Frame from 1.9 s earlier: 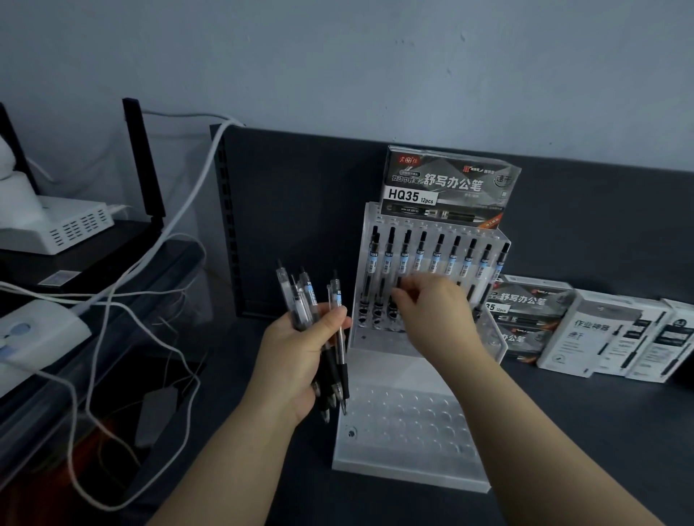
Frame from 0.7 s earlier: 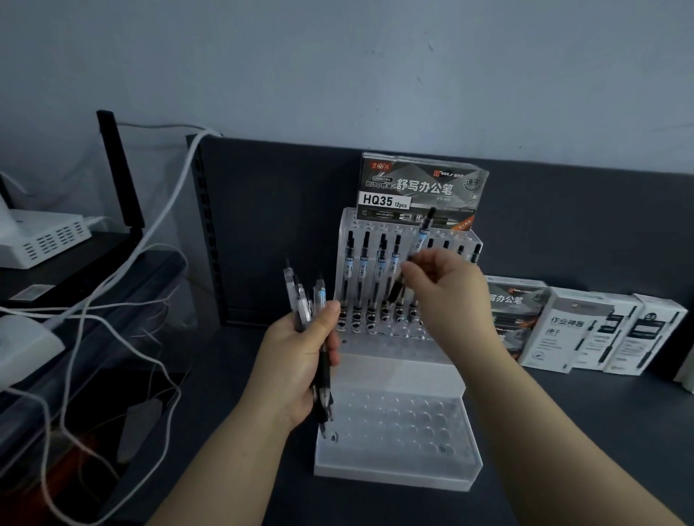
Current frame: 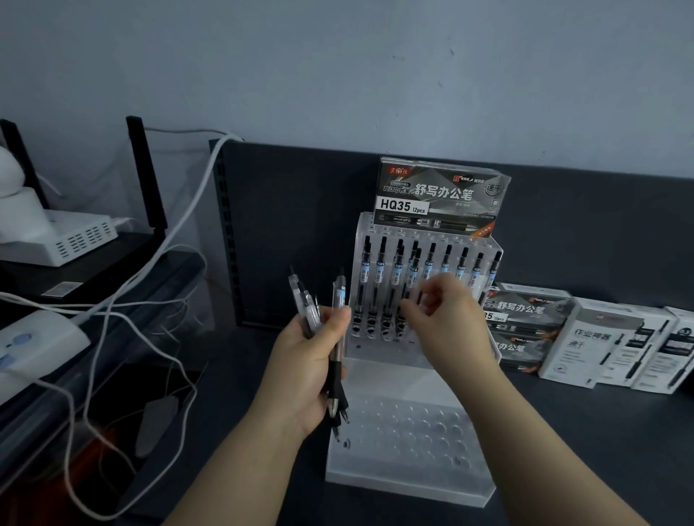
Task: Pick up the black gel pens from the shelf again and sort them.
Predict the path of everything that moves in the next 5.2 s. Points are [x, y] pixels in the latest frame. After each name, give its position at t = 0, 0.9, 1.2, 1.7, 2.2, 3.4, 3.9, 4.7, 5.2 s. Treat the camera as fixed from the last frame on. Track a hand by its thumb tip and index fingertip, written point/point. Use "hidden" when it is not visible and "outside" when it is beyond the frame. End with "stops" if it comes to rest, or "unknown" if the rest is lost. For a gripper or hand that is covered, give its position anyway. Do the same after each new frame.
small bunch of black gel pens: [327, 345] [348, 371] [349, 372] [350, 362] [367, 354] [374, 349] [378, 350] [409, 341] [391, 335]
black gel pen: hidden [456, 264] [439, 288] [429, 285] [433, 284] hidden hidden hidden hidden
black gel pen: hidden hidden hidden hidden hidden [465, 271] [441, 286] stops
black gel pen: hidden hidden hidden hidden hidden hidden hidden [428, 366] [474, 276]
left hand: [352, 309]/[343, 317] [344, 299]/[365, 335] [337, 302]/[362, 338] [342, 295]/[357, 333] [358, 285]/[376, 323] [378, 297]/[397, 298] [382, 305]/[402, 307] [417, 297]/[439, 292] [385, 292]/[405, 313]
right hand: [406, 296]/[416, 293] [436, 279]/[435, 287] [421, 298]/[419, 299] [421, 303]/[421, 308] [410, 311]/[416, 317] [460, 274]/[457, 264] [439, 299]/[440, 311] [420, 358]/[418, 360] [471, 280]/[465, 277]

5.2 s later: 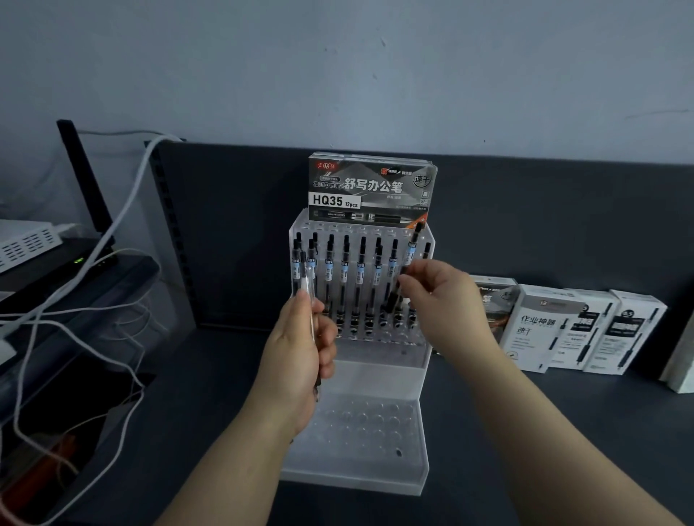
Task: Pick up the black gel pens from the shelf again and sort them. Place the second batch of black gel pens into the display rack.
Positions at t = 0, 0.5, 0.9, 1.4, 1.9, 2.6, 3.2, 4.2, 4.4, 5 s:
small bunch of black gel pens: [311, 331] [319, 329] [329, 330] [383, 312] [415, 263] [405, 283] hidden hidden hidden hidden
black gel pen: [406, 268] [391, 287] [392, 284] hidden hidden hidden hidden hidden hidden hidden
left hand: [305, 288]/[327, 308] [318, 296]/[334, 306] [330, 300]/[344, 306] [391, 298]/[388, 292] [390, 248]/[376, 239] [386, 246]/[377, 234] [475, 401]/[469, 377] outside outside outside
right hand: [402, 272]/[398, 269] [386, 295]/[385, 294] [387, 294]/[389, 293] [372, 317]/[377, 320] [407, 267]/[410, 266] [401, 297]/[402, 296] [476, 365]/[492, 333] outside outside outside

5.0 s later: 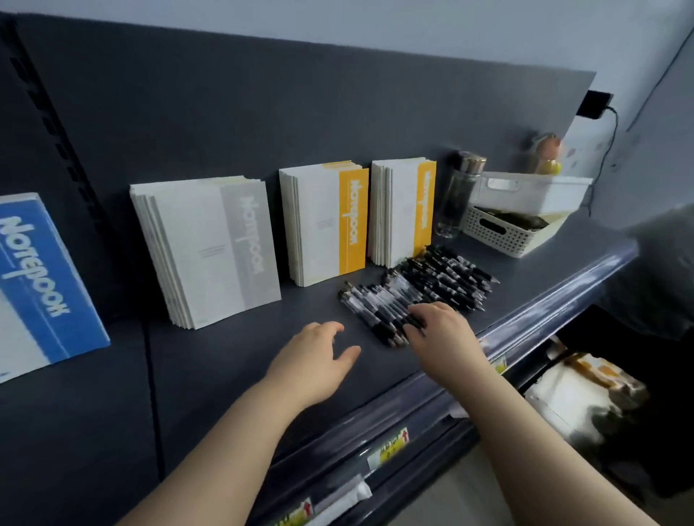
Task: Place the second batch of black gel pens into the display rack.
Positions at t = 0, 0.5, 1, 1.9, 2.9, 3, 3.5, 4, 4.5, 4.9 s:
large bunch of black gel pens: [380, 309] [386, 309] [370, 312] [320, 334] hidden hidden hidden hidden hidden hidden
left hand: [359, 342]/[343, 319] [385, 305]/[348, 291] [367, 318]/[321, 283] [311, 326]/[315, 322] unknown
right hand: [405, 322]/[406, 309] [400, 309]/[402, 306] [386, 315]/[382, 304] [331, 320]/[337, 319] unknown

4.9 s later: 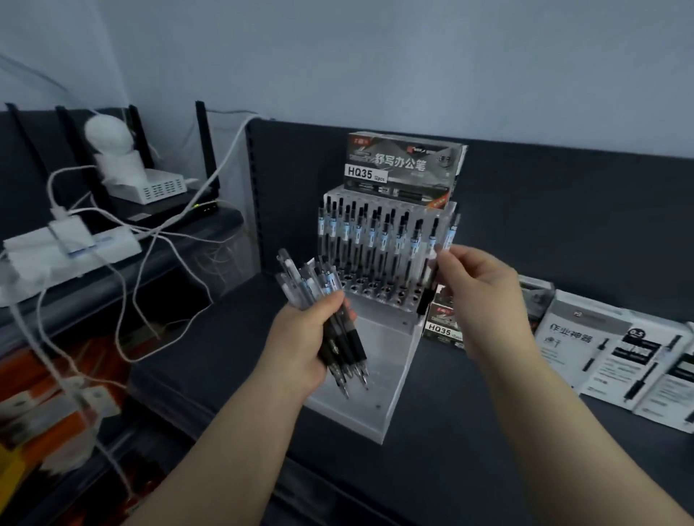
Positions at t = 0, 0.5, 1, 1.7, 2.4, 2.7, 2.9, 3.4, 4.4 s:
large bunch of black gel pens: [327, 323] [329, 287] [320, 289] [263, 286] [242, 275] [242, 275] [240, 276] [247, 288] [242, 284]
black gel pen: [439, 264] [424, 254] [425, 261] [390, 247] hidden hidden hidden hidden hidden
black gel pen: hidden hidden hidden [299, 272] [319, 240] [322, 241] [302, 235] stops
black gel pen: hidden hidden hidden hidden hidden hidden hidden [255, 293] [330, 242]
left hand: [343, 293]/[346, 294] [348, 268]/[347, 263] [340, 267]/[340, 265] [287, 264]/[290, 263] [263, 253]/[261, 252] [263, 253]/[262, 252] [262, 254]/[262, 252] [265, 260]/[274, 267] [262, 264]/[266, 262]
right hand: [440, 250]/[426, 261] [428, 248]/[427, 249] [424, 266]/[428, 269] [296, 274]/[297, 275] [314, 250]/[316, 259] [315, 255]/[321, 267] [292, 252]/[297, 256] [254, 285]/[258, 292] [325, 244]/[332, 251]

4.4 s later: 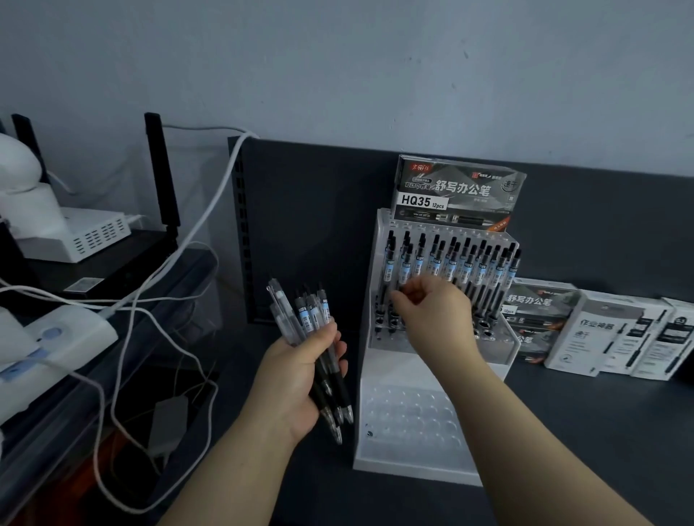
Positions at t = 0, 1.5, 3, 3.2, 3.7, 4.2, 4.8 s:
large bunch of black gel pens: [318, 356] [334, 366] [347, 361] [351, 358] [361, 356] [377, 361] [389, 371]
black gel pen: hidden hidden [448, 275] [438, 287] [437, 286] [437, 286] hidden
black gel pen: hidden hidden hidden hidden hidden [399, 354] [485, 259]
left hand: [339, 325]/[339, 320] [346, 326]/[355, 331] [366, 321]/[369, 326] [372, 319]/[372, 325] [383, 317]/[383, 324] [403, 323]/[412, 327] [393, 321]/[409, 331]
right hand: [396, 285]/[400, 291] [424, 280]/[420, 273] [440, 279]/[439, 272] [432, 290]/[430, 289] [428, 299]/[435, 294] [387, 353]/[389, 361] [474, 268]/[471, 265]

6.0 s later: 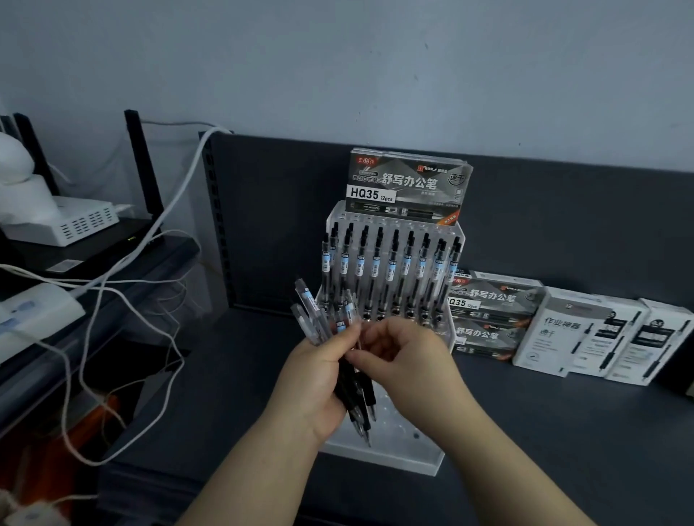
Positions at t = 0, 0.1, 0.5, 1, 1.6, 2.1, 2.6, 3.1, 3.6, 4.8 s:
large bunch of black gel pens: [338, 358] [342, 360] [329, 356] [321, 356] [343, 351] [346, 351] [341, 363] [349, 363] [364, 372] [361, 358]
black gel pen: [359, 349] [366, 352] [431, 264] [403, 281] [405, 283] hidden hidden hidden hidden hidden
black gel pen: hidden hidden hidden hidden [360, 358] [391, 360] [429, 268] [422, 284] stops
black gel pen: hidden hidden hidden hidden hidden hidden hidden hidden [380, 339] [432, 288]
left hand: [364, 322]/[376, 321] [369, 322]/[383, 324] [352, 318]/[359, 314] [342, 317]/[348, 311] [371, 317]/[381, 312] [373, 313]/[382, 307] [339, 305]/[363, 333] [358, 315]/[369, 331] [384, 327]/[392, 333] [366, 311]/[387, 310]
right hand: [347, 352]/[356, 347] [355, 353]/[363, 350] [421, 270]/[418, 268] [404, 291]/[401, 289] [358, 349]/[356, 352] [379, 339]/[373, 360] [430, 268]/[423, 269] [422, 288]/[417, 295] [388, 316]/[393, 320] [432, 282]/[436, 277]

